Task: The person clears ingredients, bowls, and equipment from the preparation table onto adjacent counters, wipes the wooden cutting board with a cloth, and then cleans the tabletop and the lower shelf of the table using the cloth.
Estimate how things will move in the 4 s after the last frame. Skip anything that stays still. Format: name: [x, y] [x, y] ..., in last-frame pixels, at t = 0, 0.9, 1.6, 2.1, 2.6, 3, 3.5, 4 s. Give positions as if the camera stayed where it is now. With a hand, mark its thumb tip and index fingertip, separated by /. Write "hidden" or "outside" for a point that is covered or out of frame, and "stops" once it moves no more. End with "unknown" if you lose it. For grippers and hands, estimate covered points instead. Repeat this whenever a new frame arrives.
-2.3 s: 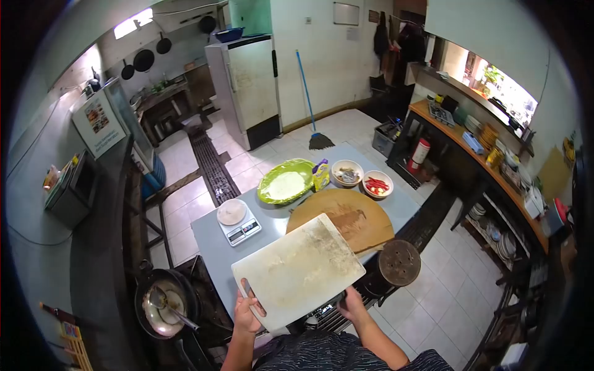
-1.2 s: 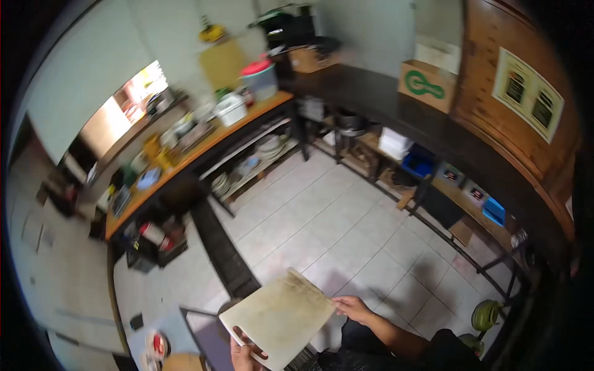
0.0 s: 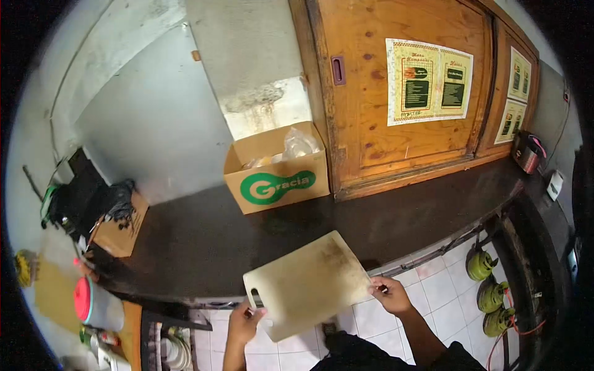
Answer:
white plastic cutting board: [308, 285] [297, 213] [298, 219] [297, 228] hidden hidden hidden hidden
left hand: [263, 313]/[260, 300] [276, 243]/[268, 230] [278, 245]/[269, 231] [310, 315]/[326, 302] outside unknown
right hand: [372, 291]/[370, 284] [340, 232]/[344, 225] [343, 238]/[345, 236] [303, 315]/[315, 298] outside unknown

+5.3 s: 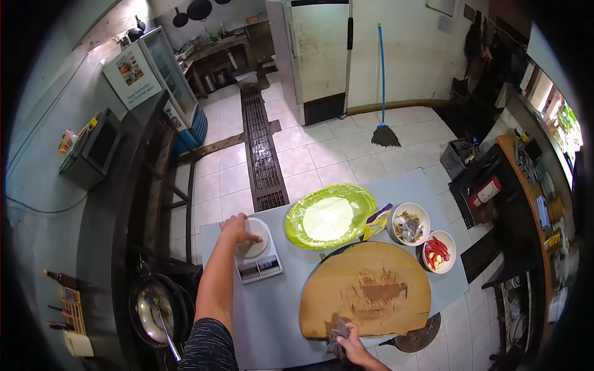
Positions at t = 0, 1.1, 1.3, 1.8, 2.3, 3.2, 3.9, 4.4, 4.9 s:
white digital kitchen scale: [254, 249] [232, 338] [220, 363] [232, 369] outside [223, 364] [226, 342] [241, 342] [224, 336]
grey cleaning cloth: [338, 338] [234, 363] outside outside [288, 365] outside [282, 368] [252, 362] outside
left hand: [258, 242]/[243, 215] [239, 350]/[219, 332] outside/[210, 361] outside outside/[188, 364] [206, 369]/[200, 356] [204, 352]/[203, 342] [233, 359]/[234, 347] [220, 356]/[224, 342]
right hand: [338, 339]/[342, 326] [255, 362]/[237, 353] outside outside [297, 355]/[292, 345] [230, 365]/[220, 355] [298, 354]/[296, 347] [263, 363]/[263, 349] outside

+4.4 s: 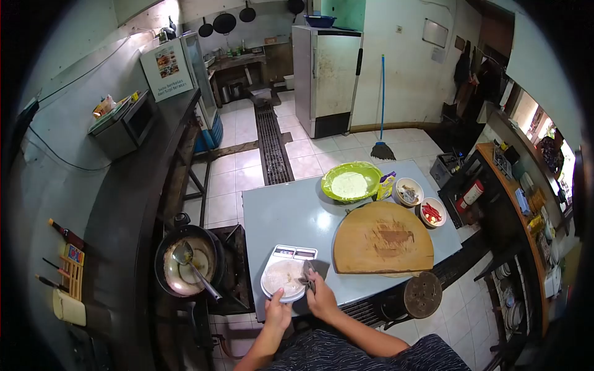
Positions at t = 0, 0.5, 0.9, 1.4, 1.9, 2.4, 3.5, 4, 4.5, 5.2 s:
white digital kitchen scale: [288, 273] [273, 264] [291, 272] [293, 273] [296, 268] [267, 254] [407, 339] outside hidden hidden
grey cleaning cloth: [308, 275] [304, 291] [340, 253] [279, 270] [331, 258] [300, 281] [313, 254] stops
left hand: [280, 291]/[278, 282] [269, 286]/[271, 275] [278, 299]/[273, 282] [293, 296]/[283, 277] [293, 291]/[281, 276] [268, 280]/[253, 271] [369, 337]/[373, 323] outside unknown
right hand: [309, 291]/[310, 275] [308, 302]/[307, 289] [337, 253]/[337, 245] [293, 282]/[286, 272] [331, 253]/[328, 248] [307, 276]/[303, 278] [403, 352]/[398, 350] outside unknown

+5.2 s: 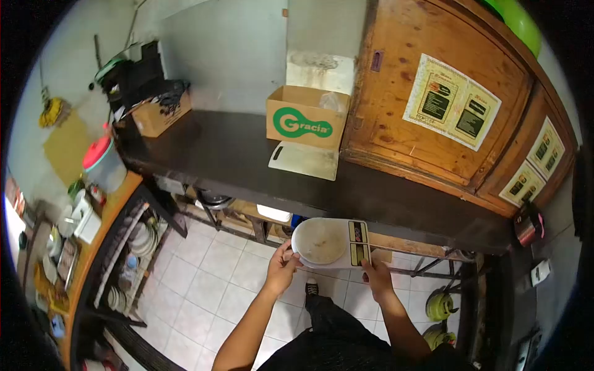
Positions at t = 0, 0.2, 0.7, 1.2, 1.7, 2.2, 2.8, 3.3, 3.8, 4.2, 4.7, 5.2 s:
white digital kitchen scale: [330, 243] [321, 209] [305, 145] [306, 140] [303, 143] hidden hidden hidden hidden hidden hidden hidden
left hand: [297, 254]/[295, 242] [291, 227]/[293, 218] [281, 164]/[283, 159] [282, 163]/[282, 157] [265, 219]/[276, 213] outside outside unknown
right hand: [363, 264]/[361, 264] [352, 236]/[352, 235] [320, 176]/[328, 173] [321, 166]/[332, 161] [262, 224]/[278, 217] outside unknown

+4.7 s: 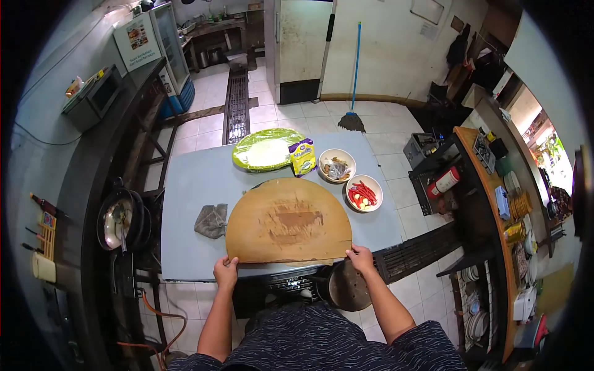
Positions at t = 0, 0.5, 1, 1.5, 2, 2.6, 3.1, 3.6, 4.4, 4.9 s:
grey cleaning cloth: [212, 221] [212, 221] [212, 221] [212, 221] [219, 211] [328, 268] [307, 193] [301, 183] [245, 209] [302, 206]
half-round wooden cutting board: [290, 221] [288, 227] [286, 228] [284, 229] [277, 228] [284, 229] [284, 228] [283, 228] [290, 227] [280, 229]
left hand: [235, 261]/[228, 260] [244, 274]/[229, 257] [245, 279]/[237, 258] [231, 267]/[228, 251] [220, 227]/[219, 224] [259, 246]/[259, 235] [238, 251]/[239, 238] [236, 250]/[236, 239] [236, 250]/[237, 238] [238, 250]/[232, 232]
right hand: [348, 253]/[352, 245] [345, 258]/[349, 245] [344, 260]/[352, 249] [341, 267]/[348, 257] [247, 276]/[256, 266] [332, 260]/[343, 253] [296, 204]/[310, 191] [304, 197]/[308, 187] [235, 214]/[233, 199] [292, 206]/[299, 201]

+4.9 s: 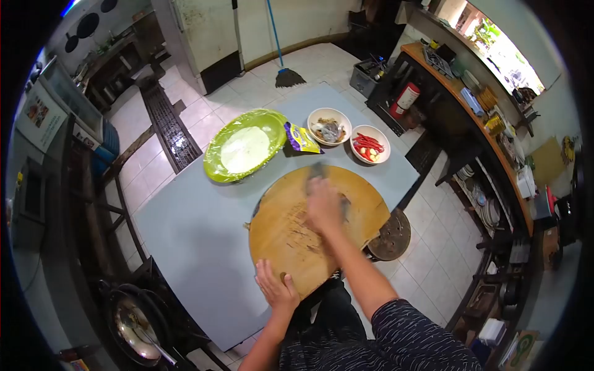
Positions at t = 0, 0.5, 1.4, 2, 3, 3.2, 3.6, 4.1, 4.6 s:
grey cleaning cloth: [325, 190] [376, 200] [288, 199] [323, 308] [288, 309] [308, 325] [345, 337] [417, 359] [421, 351]
left hand: [288, 277]/[268, 263] [292, 278]/[265, 264] [287, 281]/[258, 267] [258, 299]/[237, 287] [288, 313]/[280, 306] [311, 328]/[304, 322] [362, 340]/[360, 336] [399, 361]/[400, 356] [397, 361]/[397, 355]
right hand: [314, 196]/[316, 186] [372, 213]/[375, 200] [280, 209]/[278, 195] [334, 285]/[330, 283] [297, 318]/[295, 311] [319, 328]/[318, 322] [376, 342]/[377, 339] [428, 359]/[428, 355] [444, 341]/[442, 340]

